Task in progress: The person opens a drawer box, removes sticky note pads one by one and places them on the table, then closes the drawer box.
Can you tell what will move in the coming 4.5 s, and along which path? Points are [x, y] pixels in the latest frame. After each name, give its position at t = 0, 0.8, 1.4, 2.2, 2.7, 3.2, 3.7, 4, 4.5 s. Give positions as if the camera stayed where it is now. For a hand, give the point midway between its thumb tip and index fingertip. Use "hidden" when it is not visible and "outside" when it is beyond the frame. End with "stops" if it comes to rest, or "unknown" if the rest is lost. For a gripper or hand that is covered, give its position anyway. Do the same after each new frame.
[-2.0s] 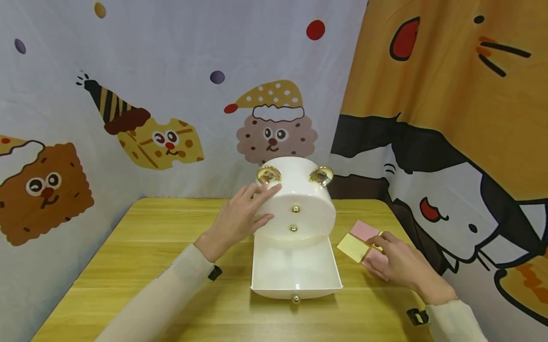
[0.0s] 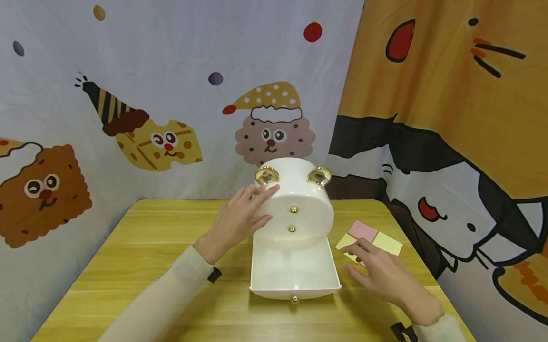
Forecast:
right hand: [345, 262] [332, 268] [321, 275] [307, 287] [300, 296] [297, 305] [296, 310] [292, 313] [292, 313]

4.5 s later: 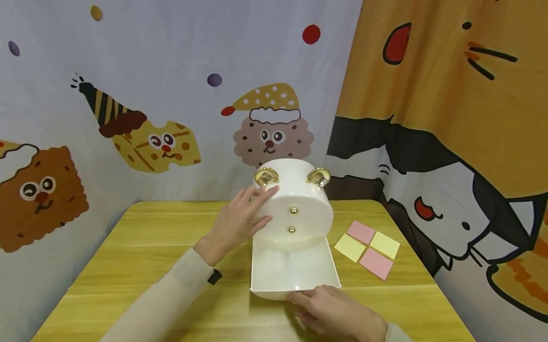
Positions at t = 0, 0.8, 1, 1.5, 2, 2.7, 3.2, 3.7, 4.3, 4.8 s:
white drawer with gold knob: [295, 272] [294, 271] [294, 271] [294, 269] [293, 265] [293, 261] [293, 260] [292, 257] [291, 254] [291, 251]
right hand: [293, 313] [294, 308] [295, 308] [297, 306] [297, 299] [297, 291] [298, 287] [294, 282] [293, 276] [293, 271]

